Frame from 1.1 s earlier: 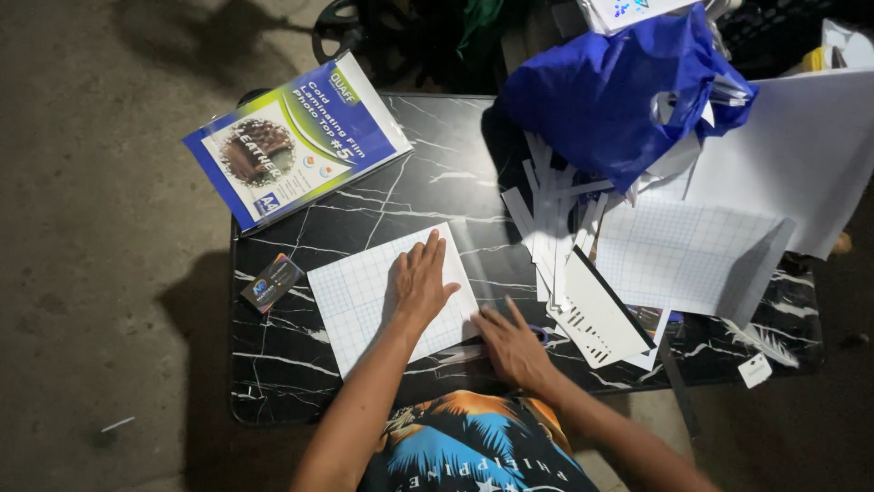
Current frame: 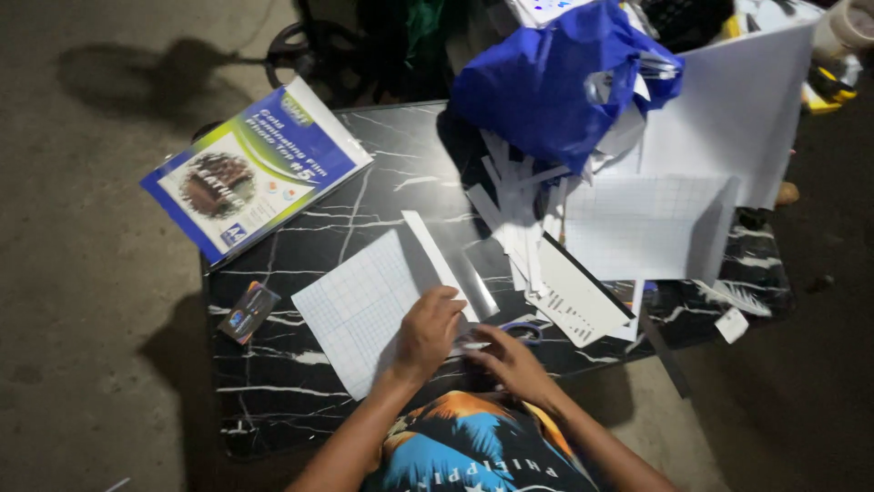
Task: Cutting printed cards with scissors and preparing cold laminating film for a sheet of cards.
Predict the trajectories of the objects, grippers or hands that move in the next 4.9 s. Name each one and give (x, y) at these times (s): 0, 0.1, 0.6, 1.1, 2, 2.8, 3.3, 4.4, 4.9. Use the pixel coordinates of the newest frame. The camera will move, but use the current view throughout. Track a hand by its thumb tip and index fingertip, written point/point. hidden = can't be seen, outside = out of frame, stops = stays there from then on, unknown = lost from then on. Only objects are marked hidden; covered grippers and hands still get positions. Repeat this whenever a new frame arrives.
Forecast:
laminating film sheet with grid backing: (376, 307) (383, 302) (424, 291) (385, 317) (383, 344) (224, 436) (241, 392) (248, 409) (261, 393)
printed sheet of business cards: (627, 302) (627, 302) (627, 302) (624, 290) (837, 257) (464, 300) (402, 302) stops
blue-handled scissors: (511, 332) (511, 332) (511, 332) (511, 332) (511, 332) (511, 332) (506, 338) (576, 298) (576, 298)
left hand: (461, 318)/(464, 307) (460, 317)/(462, 307) (391, 322)/(397, 305) (340, 342)/(332, 324) (324, 382)/(314, 382) outside (159, 451)/(160, 444) (159, 473)/(153, 468) (190, 436)/(181, 434)
right hand: (477, 354)/(477, 333) (470, 345)/(465, 322) (544, 311)/(540, 300) (639, 286)/(640, 292) (850, 309)/(857, 298) (515, 294)/(509, 288) (522, 352)/(529, 308) (491, 329)/(492, 288) (445, 364)/(446, 321)

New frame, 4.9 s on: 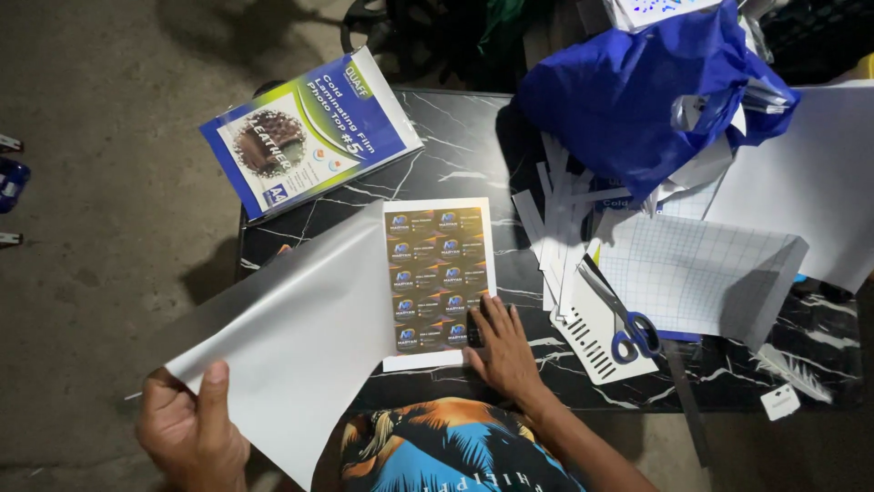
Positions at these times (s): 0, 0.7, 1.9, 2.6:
laminating film sheet with grid backing: (287, 342) (443, 313) (440, 299) (437, 299)
printed sheet of business cards: (436, 282) (435, 214) stops
left hand: (215, 367)/(207, 364) (381, 261)/(378, 243) (379, 225)/(374, 232) (378, 223)/(373, 232)
right hand: (467, 352)/(477, 309) (518, 244)/(520, 231) (494, 222)/(495, 229) (490, 219)/(494, 228)

